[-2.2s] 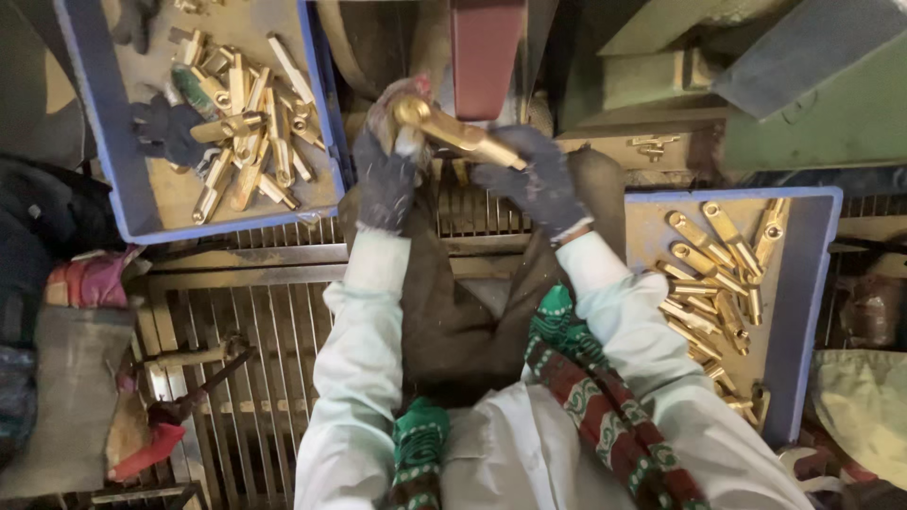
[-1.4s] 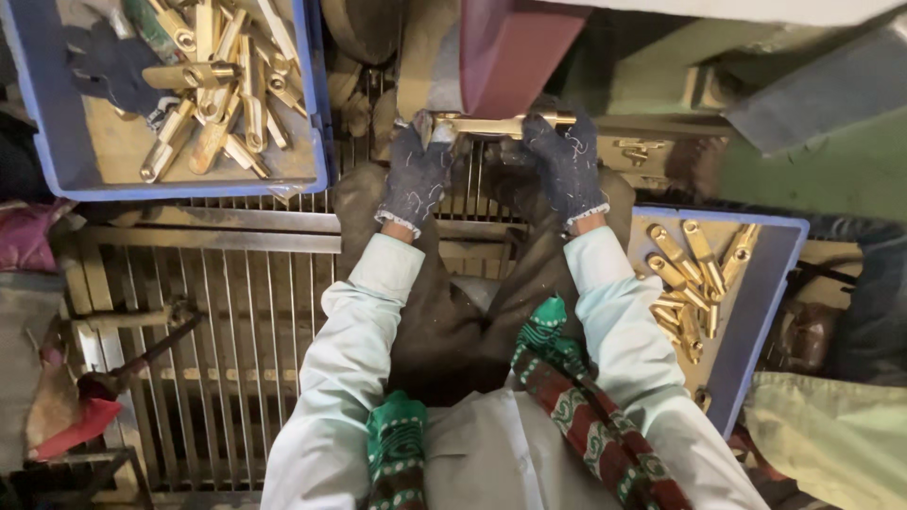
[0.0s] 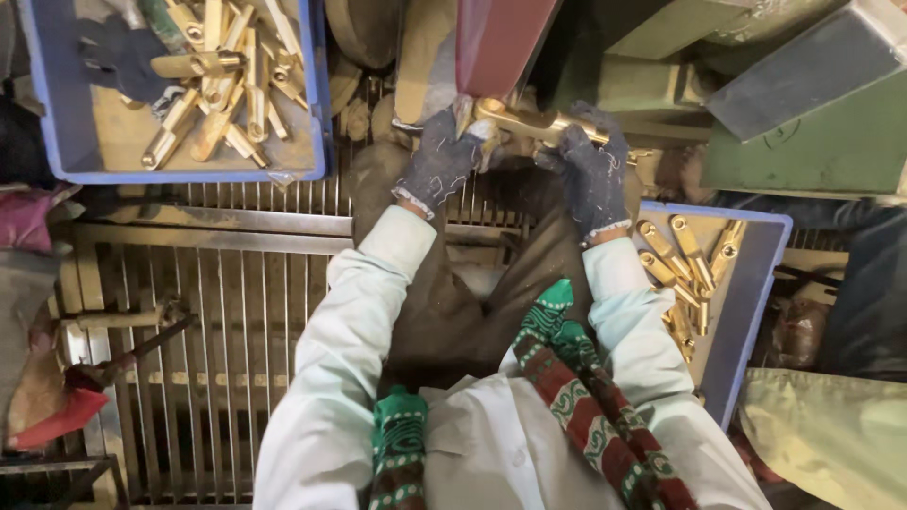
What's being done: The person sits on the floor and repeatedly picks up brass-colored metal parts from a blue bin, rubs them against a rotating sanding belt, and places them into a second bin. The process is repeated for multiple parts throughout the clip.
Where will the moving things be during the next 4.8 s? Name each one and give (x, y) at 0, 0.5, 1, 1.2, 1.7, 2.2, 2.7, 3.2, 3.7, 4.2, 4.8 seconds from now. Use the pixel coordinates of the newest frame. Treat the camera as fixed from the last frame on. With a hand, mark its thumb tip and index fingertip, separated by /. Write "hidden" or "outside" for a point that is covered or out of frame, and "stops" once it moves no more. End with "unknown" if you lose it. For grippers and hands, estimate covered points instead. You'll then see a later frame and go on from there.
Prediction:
brass lever handle: (539, 125) (531, 133) (534, 139) (547, 142) (515, 132) (505, 110) (511, 131) (506, 156) (512, 185) (512, 206) (493, 166)
left hand: (491, 126)/(494, 112) (489, 127)/(473, 133) (477, 127)/(452, 113) (491, 153)/(488, 142) (456, 152)/(457, 133) (450, 130)/(449, 110) (454, 147)/(453, 120) (497, 139)/(498, 114) (486, 169)/(485, 146) (504, 207)/(492, 169) (483, 132)/(498, 127)
right hand: (572, 133)/(578, 107) (569, 137)/(576, 119) (554, 147)/(571, 113) (584, 149)/(607, 124) (533, 136)/(552, 113) (534, 119)/(553, 83) (525, 142)/(548, 109) (486, 214)/(493, 174) (499, 210)/(489, 207) (496, 269)/(491, 219) (463, 224)/(471, 190)

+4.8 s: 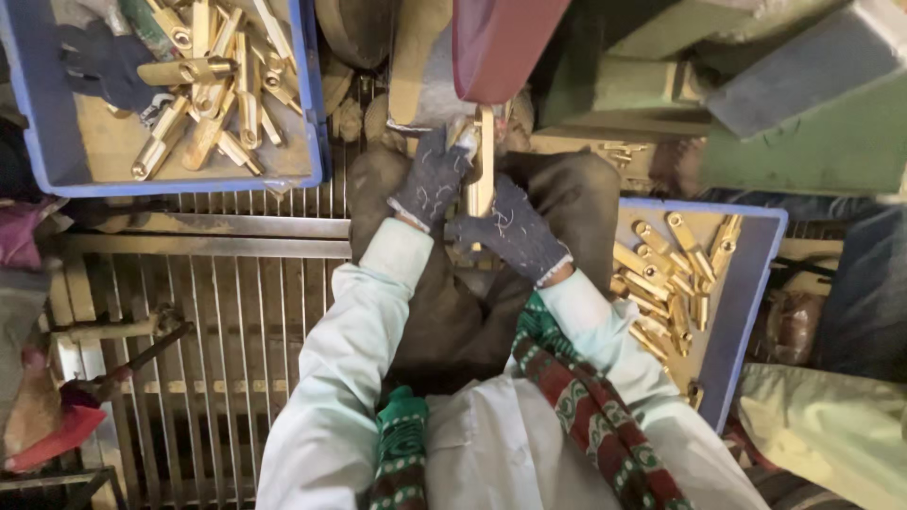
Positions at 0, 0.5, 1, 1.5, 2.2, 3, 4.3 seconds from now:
brass lever handle: (483, 170) (513, 189) (292, 138) (193, 99) stops
brass lever handle: hidden hidden hidden hidden (653, 235) (504, 187) (466, 155)
left hand: (475, 136)/(490, 130) (497, 161)/(506, 160) (220, 120)/(237, 111) (447, 195)/(465, 187) (437, 175)/(453, 164) (452, 200)/(445, 162) (418, 164)/(409, 131)
right hand: (455, 226)/(462, 193) (500, 204)/(492, 208) (566, 214)/(586, 192) (594, 305)/(595, 302) (646, 245)/(647, 246) (539, 205)/(538, 165) (492, 163)/(484, 131)

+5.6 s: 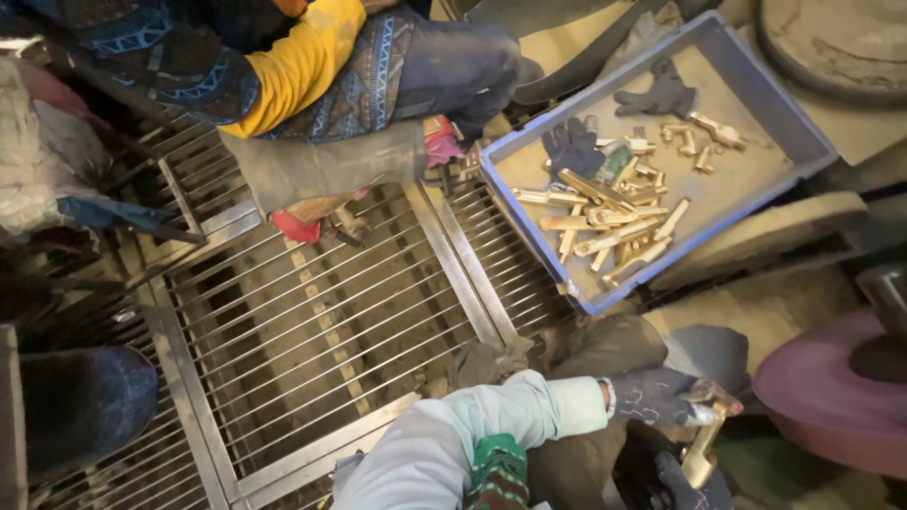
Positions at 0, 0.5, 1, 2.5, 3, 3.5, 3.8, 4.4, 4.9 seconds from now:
brass lever handle: (703, 442) (739, 471) outside outside outside outside outside outside outside
left hand: (710, 420)/(728, 411) (732, 424)/(759, 429) outside outside (791, 490)/(774, 461) outside outside outside outside/(819, 505)
right hand: (659, 445)/(666, 438) (718, 502)/(734, 482) outside outside outside outside outside outside outside

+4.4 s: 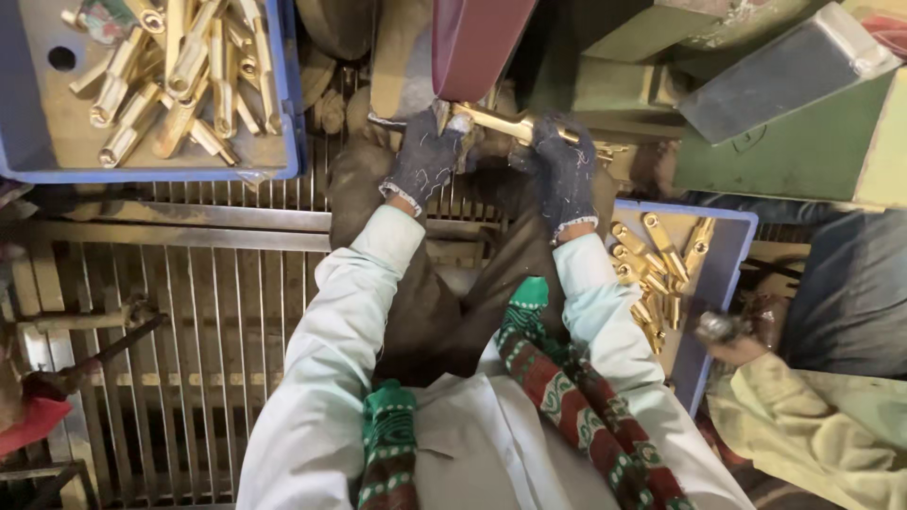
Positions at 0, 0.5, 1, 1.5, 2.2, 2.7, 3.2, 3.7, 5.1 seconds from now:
brass lever handle: (510, 126) (516, 121) (509, 128) (489, 123) (481, 149) (477, 194) (491, 199) (486, 223) (318, 134)
left hand: (468, 120)/(466, 117) (465, 131)/(460, 131) (461, 136)/(462, 137) (449, 126)/(441, 120) (476, 127)/(476, 111) (459, 156)/(461, 156) (473, 190)/(469, 162) (470, 195)/(480, 172) (245, 117)/(269, 91)
right hand: (543, 131)/(549, 114) (549, 130)/(566, 110) (540, 142)/(558, 120) (521, 132)/(537, 110) (466, 210)/(467, 170) (466, 223)/(455, 214) (470, 251)/(476, 204) (472, 284)/(464, 230) (598, 226)/(619, 207)

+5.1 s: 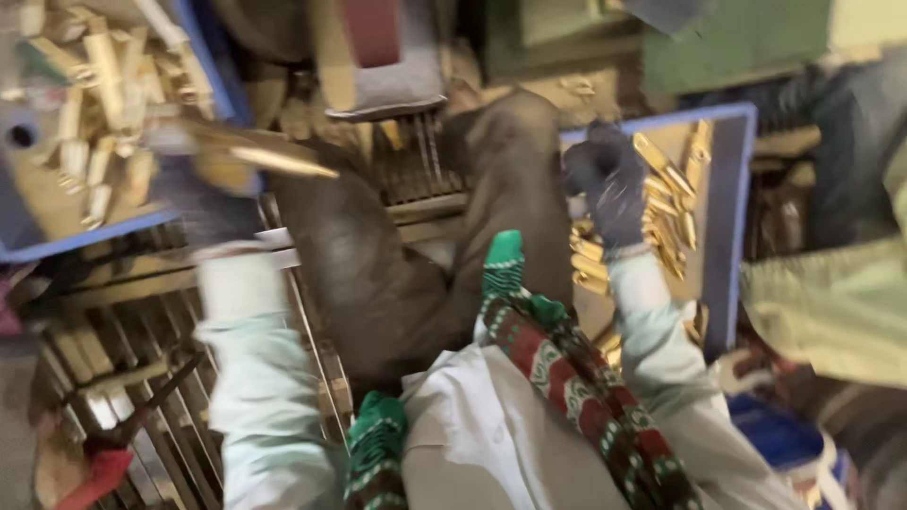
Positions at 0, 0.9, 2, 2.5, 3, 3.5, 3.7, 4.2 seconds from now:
brass lever handle: (248, 149) (130, 116) stops
brass lever handle: hidden (531, 165) (434, 120) (423, 108) (383, 85) (395, 108) (379, 103) (411, 116)
left hand: (168, 151)/(189, 117) (407, 151)/(409, 115) (390, 136)/(383, 132) (373, 130)/(362, 97) (346, 54)/(340, 43) (354, 71)/(341, 69) (338, 76)/(314, 62) (355, 134)/(343, 92)
right hand: (563, 168)/(581, 142) (553, 114)/(510, 142) (466, 101)/(470, 84) (455, 131)/(457, 93) (405, 130)/(407, 122) (412, 145)/(412, 133) (398, 146)/(404, 125) (451, 129)/(451, 86)

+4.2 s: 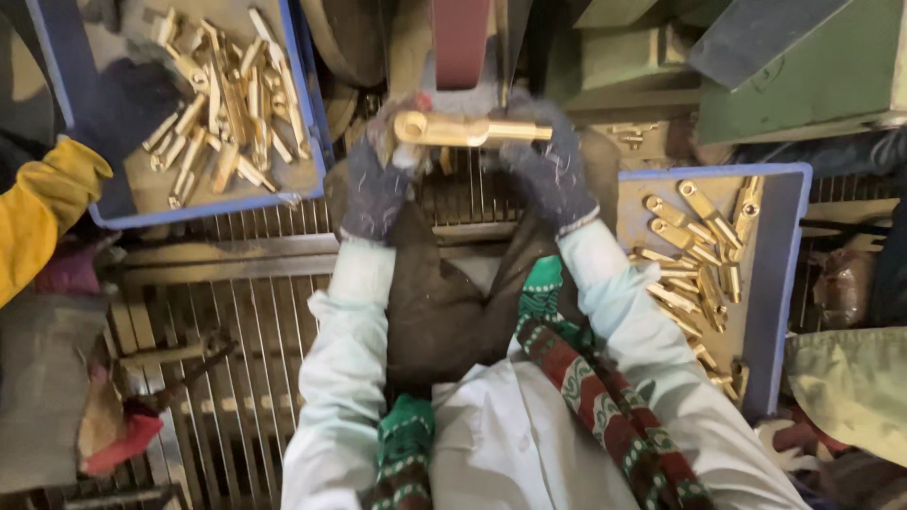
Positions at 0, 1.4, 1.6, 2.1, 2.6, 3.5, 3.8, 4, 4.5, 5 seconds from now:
brass lever handle: (471, 130) (510, 132) (527, 121) (529, 116) (526, 111) (497, 111) (475, 150) (473, 140) (516, 114) (489, 150)
left hand: (416, 138)/(413, 100) (454, 150)/(453, 108) (481, 142)/(477, 106) (484, 109)/(480, 104) (476, 113)/(473, 109) (442, 129)/(439, 111) (449, 155)/(444, 109) (442, 146)/(445, 108) (460, 135)/(450, 116) (461, 153)/(459, 119)
right hand: (507, 147)/(513, 109) (539, 155)/(562, 112) (555, 137)/(570, 107) (561, 112)/(572, 94) (557, 107)/(572, 84) (516, 127)/(538, 96) (490, 200)/(497, 145) (485, 185)/(494, 137) (530, 143)/(546, 105) (502, 194)/(506, 137)

